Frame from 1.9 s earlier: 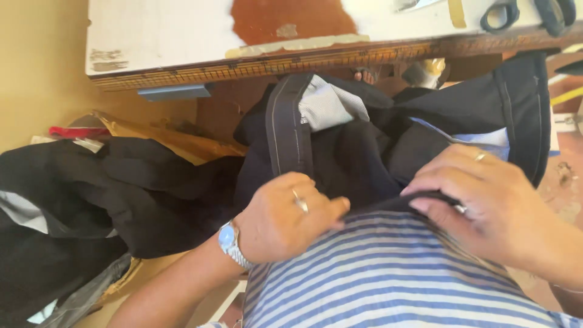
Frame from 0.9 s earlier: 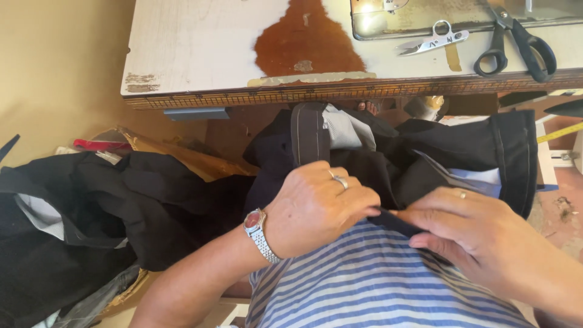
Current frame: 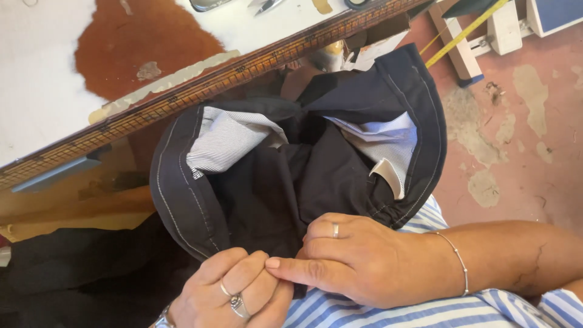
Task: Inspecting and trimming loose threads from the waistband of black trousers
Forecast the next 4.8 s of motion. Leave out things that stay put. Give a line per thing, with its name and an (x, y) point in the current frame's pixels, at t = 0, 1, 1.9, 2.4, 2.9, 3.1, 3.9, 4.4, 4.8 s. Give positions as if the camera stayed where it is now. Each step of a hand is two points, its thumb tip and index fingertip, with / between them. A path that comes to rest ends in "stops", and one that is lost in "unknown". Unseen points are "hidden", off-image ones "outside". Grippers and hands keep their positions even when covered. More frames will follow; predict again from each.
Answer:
black trousers with striped pocket lining: (296, 182) (302, 164) (285, 182) (286, 179) (289, 177) (282, 177) (301, 170) stops
left hand: (279, 267)/(287, 280) (279, 241)/(276, 237) (278, 285)/(286, 274) (252, 259)/(258, 260) (284, 270)/(284, 256) (256, 271)/(253, 261) (269, 270)/(268, 273) (237, 254)/(252, 262) (267, 254)/(260, 263)
right hand: (307, 273)/(272, 263) (301, 258)/(293, 245) (322, 289)/(309, 294) (323, 246)/(303, 242) (319, 256)/(313, 258) (330, 239)/(304, 228) (288, 291)/(276, 289) (297, 260)/(278, 252) (292, 280)/(274, 263)

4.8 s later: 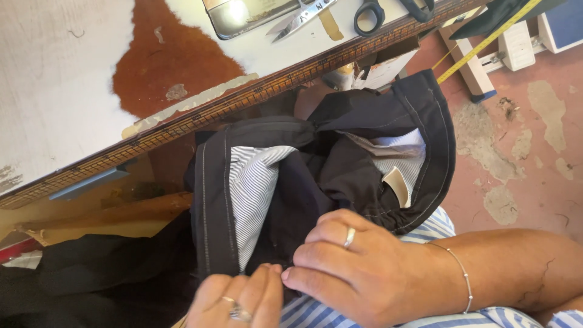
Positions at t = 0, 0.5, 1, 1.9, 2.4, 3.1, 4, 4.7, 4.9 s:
black trousers with striped pocket lining: (314, 187) (308, 183) (303, 182) (309, 186) (289, 183) (289, 180) (296, 183) (297, 186) (295, 191)
left hand: (281, 263)/(274, 271) (245, 276)/(250, 281) (212, 279)/(217, 255) (158, 249)/(164, 258) (177, 252)/(183, 248) (175, 284)/(186, 260) (204, 285)/(212, 270) (261, 254)/(265, 280) (255, 270)/(253, 291)
right hand: (304, 287)/(288, 271) (322, 255)/(315, 242) (405, 295)/(378, 284) (451, 215)/(441, 208) (373, 266)/(372, 239) (343, 226)/(332, 218) (383, 237)/(378, 228) (402, 217)/(395, 212) (409, 210)/(417, 213)

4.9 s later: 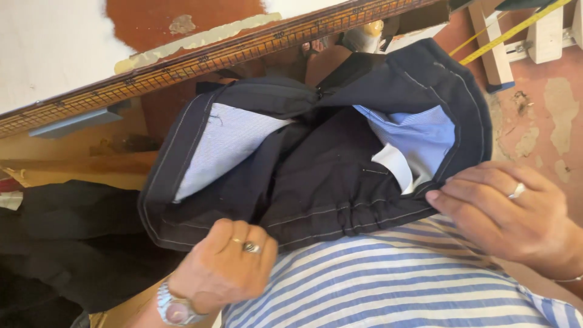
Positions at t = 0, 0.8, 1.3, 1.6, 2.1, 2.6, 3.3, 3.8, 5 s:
black trousers with striped pocket lining: (310, 159) (298, 164) (299, 163) (297, 164) (294, 164) (293, 167) (296, 167) (293, 166) (310, 149)
left hand: (258, 239)/(252, 260) (238, 253)/(233, 248) (237, 249)/(233, 245) (239, 254)/(236, 248) (231, 255)/(230, 250) (232, 250)/(231, 248) (228, 251)/(225, 248) (219, 253)/(225, 256) (163, 199)/(169, 208)
right hand: (433, 193)/(439, 197) (403, 222)/(382, 196) (390, 194)/(392, 193) (401, 190)/(390, 158) (414, 178)/(402, 174) (391, 197)/(385, 195) (393, 191)/(389, 201) (420, 193)/(413, 209) (473, 186)/(465, 187)

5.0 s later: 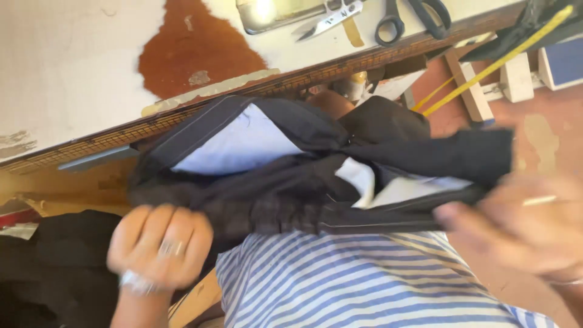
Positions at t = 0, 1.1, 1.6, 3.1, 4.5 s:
black trousers with striped pocket lining: (314, 173) (293, 170) (292, 173) (286, 177) (286, 175)
left hand: (193, 213)/(194, 223) (280, 198)/(298, 216) (309, 207)/(308, 195) (288, 205)/(306, 203) (279, 195)/(263, 231)
right hand: (457, 206)/(448, 206) (338, 281)/(307, 256) (349, 198)/(338, 191) (320, 237)/(312, 214) (326, 219)/(315, 219)

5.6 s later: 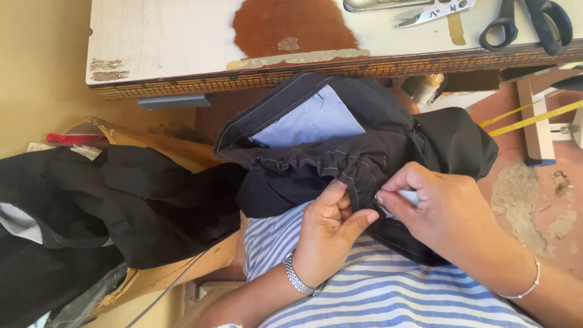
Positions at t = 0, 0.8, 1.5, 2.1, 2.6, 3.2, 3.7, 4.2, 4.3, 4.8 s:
black trousers with striped pocket lining: (351, 159) (355, 125) (342, 134) (340, 136) (320, 138) (326, 136) (328, 141) (335, 139) stops
silver thread snips: (438, 10) (438, 10) (438, 10) (428, 9) (406, 138) (388, 149) (380, 150) (399, 161) (398, 168) (404, 171)
left hand: (378, 215)/(371, 183) (344, 133)/(329, 87) (360, 154)/(355, 140) (355, 148)/(357, 137) (347, 143)/(356, 139) (369, 157)/(360, 154) (377, 166)/(372, 157) (349, 153)/(357, 176) (348, 153)/(354, 177) (356, 158)/(354, 189)
right hand: (384, 198)/(393, 193) (360, 191)/(371, 202) (395, 182)/(387, 162) (460, 7)/(443, 3) (421, 155)/(404, 117) (392, 151)/(382, 137) (380, 150)/(378, 142) (384, 165)/(382, 144) (383, 167)/(379, 148) (380, 174)/(380, 174)

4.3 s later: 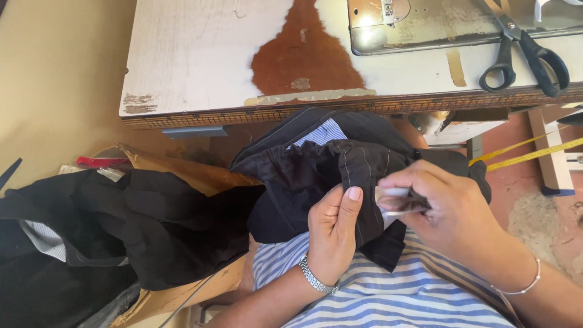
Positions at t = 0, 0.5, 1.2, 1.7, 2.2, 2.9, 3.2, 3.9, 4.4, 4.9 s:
black trousers with striped pocket lining: (342, 178) (341, 176) (345, 182) (341, 195) (341, 195) (328, 190) (334, 196) stops
silver thread snips: (403, 205) (409, 207) (398, 219) (415, 174) (446, 159) (358, 199) (382, 171) (398, 176) (376, 188) (374, 185)
left hand: (354, 190)/(361, 213) (362, 196)/(360, 224) (296, 200)/(286, 170) (316, 194)/(301, 185) (298, 193)/(277, 191) (328, 202)/(323, 197) (304, 190)/(298, 188) (315, 193)/(305, 194) (325, 200)/(314, 199) (314, 195)/(301, 195)
right hand: (388, 203)/(384, 186) (386, 210)/(385, 210) (378, 215)/(391, 165) (399, 172)/(394, 159) (424, 153)/(418, 150) (349, 204)/(347, 181) (366, 179)/(366, 169) (380, 187)/(378, 173) (367, 192)/(360, 186) (359, 187)/(357, 178)

